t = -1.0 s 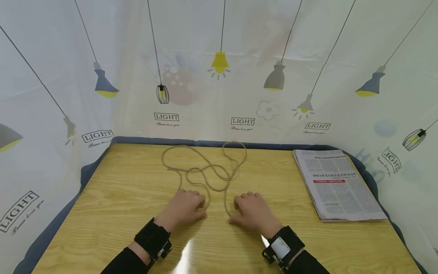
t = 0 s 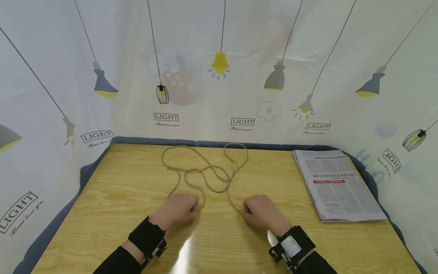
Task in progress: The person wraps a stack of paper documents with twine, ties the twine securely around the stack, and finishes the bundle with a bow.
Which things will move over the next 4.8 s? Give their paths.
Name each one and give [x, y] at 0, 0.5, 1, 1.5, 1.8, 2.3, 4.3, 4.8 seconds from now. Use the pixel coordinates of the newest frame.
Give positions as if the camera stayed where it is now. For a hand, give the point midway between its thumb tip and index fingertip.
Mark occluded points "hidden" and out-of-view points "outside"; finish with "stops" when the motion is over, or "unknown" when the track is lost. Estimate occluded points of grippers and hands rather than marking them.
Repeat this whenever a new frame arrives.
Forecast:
tan twine: [209, 169] [210, 168] [211, 167] [216, 176] [224, 162] [222, 186] [211, 197] [219, 192]
left hand: [193, 206] [156, 194] [191, 171] [206, 177] [201, 167] [172, 151] unknown
right hand: [246, 208] [291, 200] [246, 181] [238, 183] [259, 169] [295, 170] [263, 187] [253, 191]

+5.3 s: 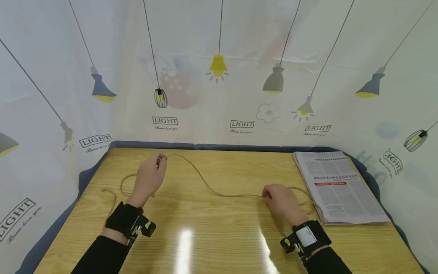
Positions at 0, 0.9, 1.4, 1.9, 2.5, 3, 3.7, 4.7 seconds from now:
tan twine: [214, 192] [214, 191] [213, 195] [214, 198] [222, 199] [222, 190] [217, 180] [220, 182]
left hand: [171, 158] [157, 189] [135, 188] [159, 183] [222, 195] [214, 189] [203, 181] [211, 184]
right hand: [262, 194] [276, 187] [266, 192] [297, 190] [300, 192] [356, 173] [330, 189] [333, 209]

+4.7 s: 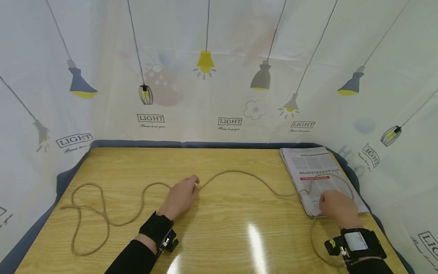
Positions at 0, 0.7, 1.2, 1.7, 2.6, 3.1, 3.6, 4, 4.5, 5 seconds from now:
tan twine: [209, 180] [204, 184] [195, 184] [198, 185] [207, 198] [208, 197] [209, 199] [216, 200] stops
left hand: [200, 182] [129, 199] [101, 197] [102, 202] [121, 194] [129, 191] [157, 186] [184, 189] [191, 193] [193, 195]
right hand: [317, 202] [262, 188] [265, 190] [267, 187] [294, 200] [288, 196] [286, 177] [295, 186] [296, 187] [298, 180]

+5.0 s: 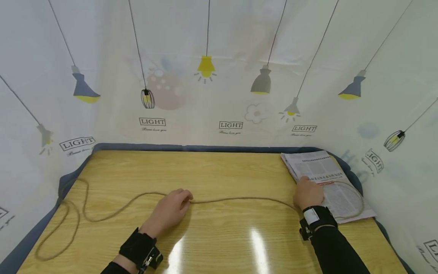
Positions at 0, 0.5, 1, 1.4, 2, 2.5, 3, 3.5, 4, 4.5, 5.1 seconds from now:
stack of newspapers: [324, 184] [325, 184] [328, 172] [325, 154] [306, 136] [252, 151] [232, 155] [224, 156] [225, 176] [219, 188] [207, 192]
left hand: [193, 198] [191, 198] [195, 197] [202, 196] [216, 194] [244, 175] [240, 159] [225, 159] [218, 165] [204, 172] [189, 184]
right hand: [300, 184] [301, 188] [311, 174] [315, 160] [304, 157] [281, 154] [250, 165] [234, 178] [255, 156] [243, 173] [230, 187]

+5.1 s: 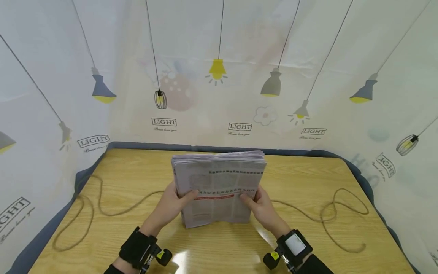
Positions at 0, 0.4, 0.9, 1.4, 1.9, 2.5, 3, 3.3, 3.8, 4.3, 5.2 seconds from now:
tan twine: [276, 202] [276, 202] [276, 202] [276, 202] [276, 202] [276, 202] [276, 202] [276, 202] [189, 193] [187, 196] [186, 199]
stack of newspapers: [218, 190] [217, 186] [208, 195] [208, 203] [209, 203] [216, 204] [232, 206] [232, 206] [228, 207] stops
left hand: [200, 182] [199, 191] [188, 187] [188, 194] [188, 193] [192, 197] [206, 199] [206, 199] [171, 193] [137, 199] [133, 190]
right hand: [240, 186] [238, 185] [228, 185] [231, 194] [232, 195] [240, 198] [254, 201] [255, 201] [252, 202] [252, 202] [259, 191]

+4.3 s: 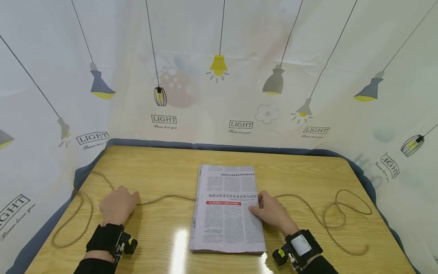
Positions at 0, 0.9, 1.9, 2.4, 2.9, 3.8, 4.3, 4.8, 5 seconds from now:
tan twine: [185, 198] [184, 200] [180, 198] [201, 178] [208, 188] [231, 172] [252, 165] [255, 169] [257, 170]
left hand: [137, 197] [133, 188] [175, 157] [206, 156] [207, 156] [198, 156] [214, 170] [217, 181] [216, 182]
right hand: [252, 201] [260, 190] [247, 185] [224, 168] [224, 169] [276, 145] [309, 135] [339, 128] [338, 134]

